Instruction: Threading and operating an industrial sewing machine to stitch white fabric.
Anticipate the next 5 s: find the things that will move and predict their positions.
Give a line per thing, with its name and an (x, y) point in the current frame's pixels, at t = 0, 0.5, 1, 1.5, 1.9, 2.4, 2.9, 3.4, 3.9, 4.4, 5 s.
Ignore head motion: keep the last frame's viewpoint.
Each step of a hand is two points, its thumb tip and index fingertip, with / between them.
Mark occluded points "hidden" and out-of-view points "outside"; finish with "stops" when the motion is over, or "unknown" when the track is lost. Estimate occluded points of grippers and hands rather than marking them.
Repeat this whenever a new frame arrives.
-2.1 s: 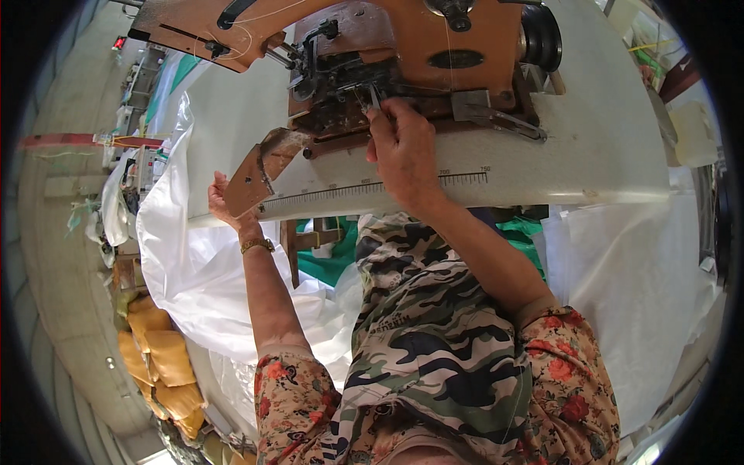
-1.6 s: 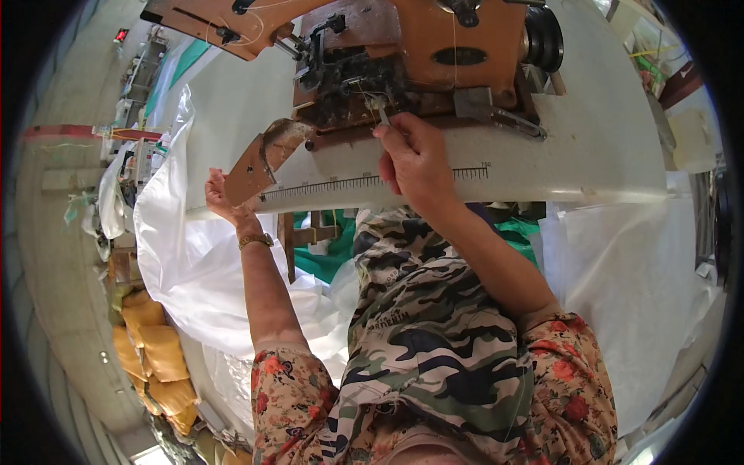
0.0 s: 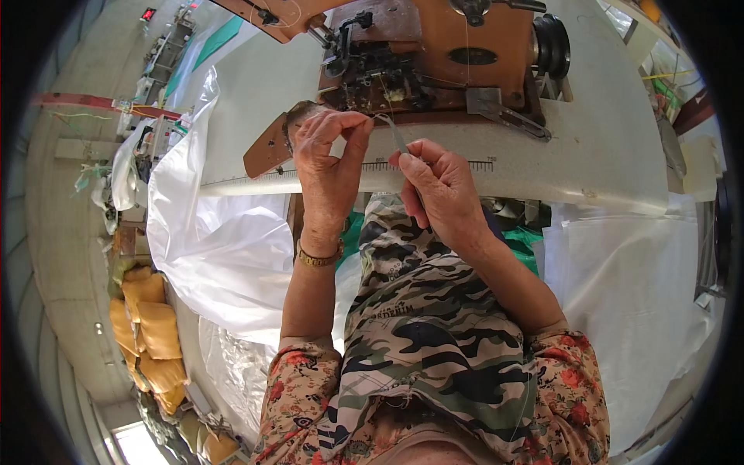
metal tweezers: (398, 138) (397, 138) (405, 121) (404, 106) (404, 113) (411, 124) (411, 122) (410, 118) (409, 119) (420, 116) (426, 120)
white sewing thread: (382, 113) (382, 113) (389, 93) (388, 90) hidden hidden hidden hidden hidden hidden hidden
left hand: (370, 128)/(363, 123) (370, 127)/(363, 123) (251, 174)/(249, 174) (234, 160)/(241, 169) (250, 134)/(258, 140) (259, 122)/(262, 127) (260, 121)/(260, 127) (261, 121)/(262, 124) (262, 120)/(261, 124) (261, 128)/(265, 127) (268, 124)/(269, 130)
right hand: (404, 156)/(399, 175) (403, 155)/(396, 173) (403, 136)/(393, 148) (401, 117)/(390, 124) (401, 124)/(399, 135) (413, 135)/(416, 146) (410, 134)/(415, 147) (409, 133)/(416, 144) (409, 135)/(416, 146) (420, 137)/(423, 147) (427, 135)/(424, 141)

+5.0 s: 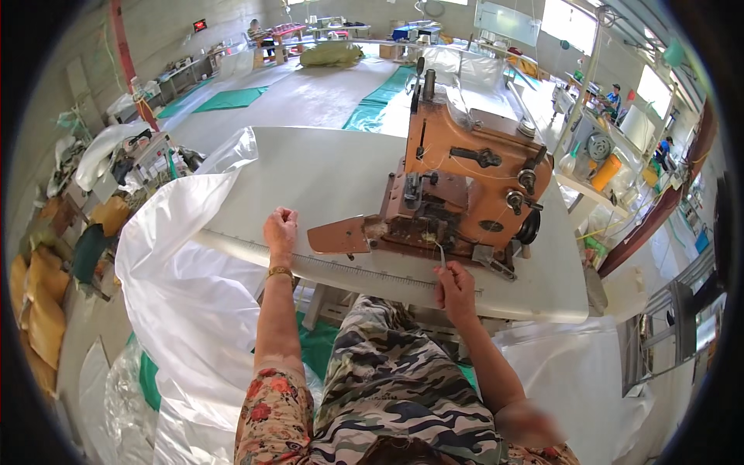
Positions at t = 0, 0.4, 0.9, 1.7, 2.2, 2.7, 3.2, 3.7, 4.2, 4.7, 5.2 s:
metal tweezers: (443, 258) (442, 258) (441, 258) (442, 257) (442, 256) (444, 261) (442, 254) (440, 250) (438, 246) (437, 237) (434, 234)
left hand: (294, 212)/(290, 218) (295, 213)/(290, 218) (290, 209)/(290, 221) (289, 214)/(283, 209) (288, 212)/(284, 208) (288, 213)/(284, 210) (280, 207)/(277, 205) stops
right hand: (442, 268)/(435, 273) (441, 268)/(435, 272) (442, 269)/(435, 275) (442, 269)/(436, 275) (442, 268)/(436, 275) (444, 273)/(441, 283) (440, 262)/(434, 272) (441, 259)/(432, 267) (434, 252)/(426, 258) (433, 247)/(424, 250) (429, 243)/(421, 245)

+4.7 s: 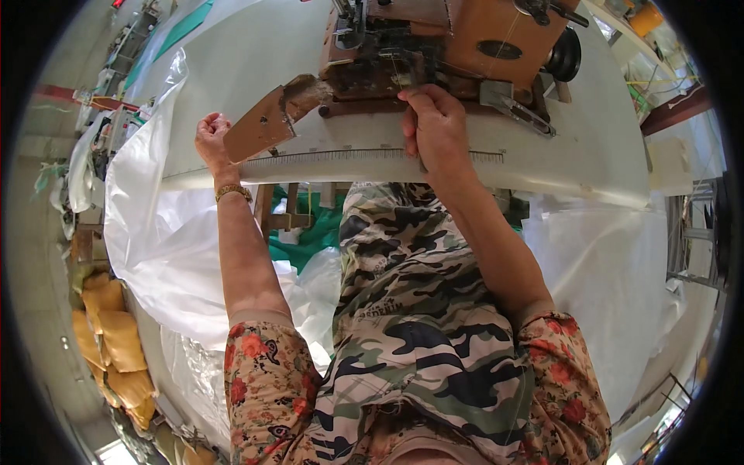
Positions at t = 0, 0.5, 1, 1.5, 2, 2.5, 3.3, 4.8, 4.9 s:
metal tweezers: (414, 79) (410, 75) (407, 73) (406, 75) (403, 71) (402, 68) (398, 67) (390, 69) (392, 69)
right hand: (412, 94)/(399, 101) (405, 90)/(395, 95) (403, 88)/(391, 91) (399, 87)/(387, 93) (396, 85)/(383, 90) (396, 79)/(383, 83) (391, 76)/(380, 84) (381, 77)/(372, 83) (383, 77)/(373, 82)

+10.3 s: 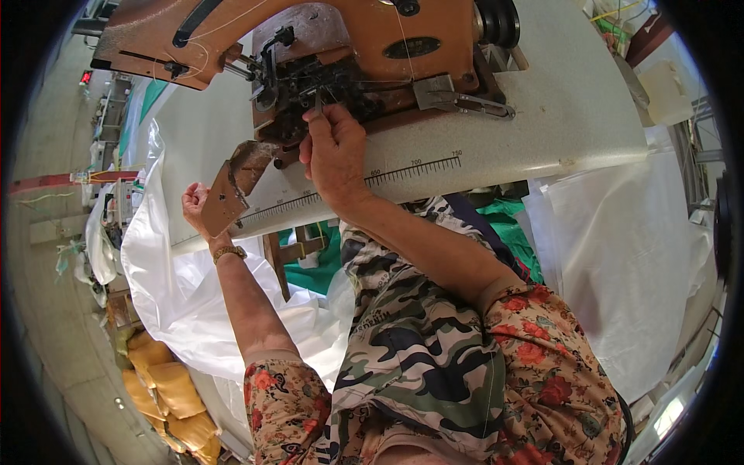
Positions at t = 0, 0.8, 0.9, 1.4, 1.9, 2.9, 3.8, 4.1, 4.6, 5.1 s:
metal tweezers: (319, 102) (320, 103) (318, 104) (319, 100) (312, 103) (313, 102) (308, 105) stops
left hand: (201, 184)/(199, 184) (200, 184)/(199, 183) (200, 184)/(199, 183) (202, 182)/(200, 183) (200, 184)/(200, 184) (199, 186)/(199, 186) (199, 187)/(198, 189) (198, 186)/(197, 187) (184, 205)/(187, 203) (248, 135)/(239, 123)

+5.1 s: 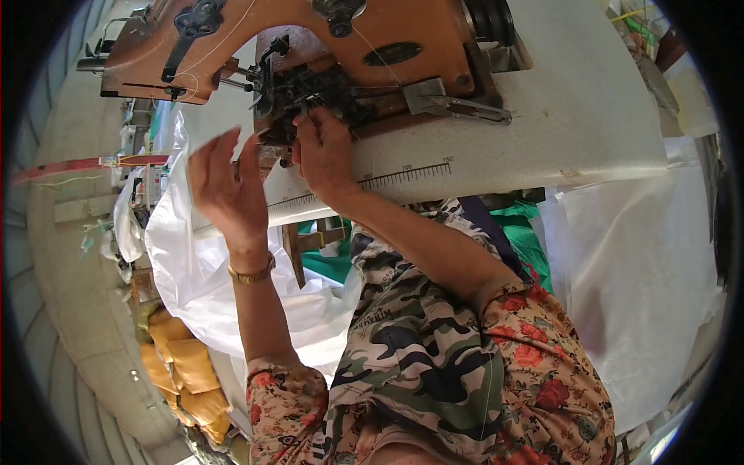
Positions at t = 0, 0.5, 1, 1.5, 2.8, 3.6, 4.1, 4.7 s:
metal tweezers: (305, 110) (302, 111) (300, 112) (305, 114) (340, 151) (333, 118) (324, 108) (315, 108)
white sewing thread: hidden hidden hidden hidden (326, 130) (323, 109) (315, 102) hidden
left hand: (247, 142)/(238, 132) (282, 90)/(276, 84) (284, 88)/(277, 84) (260, 102)/(254, 104) (304, 128)/(310, 133) (300, 177)/(299, 182) (299, 167)/(297, 170) (300, 167)/(298, 170)
right hand: (298, 118)/(295, 129) (299, 119)/(293, 131) (297, 120)/(293, 133) (302, 123)/(297, 137) (338, 166)/(334, 179) (328, 128)/(322, 134) (318, 119)/(315, 130) (310, 120)/(307, 128)

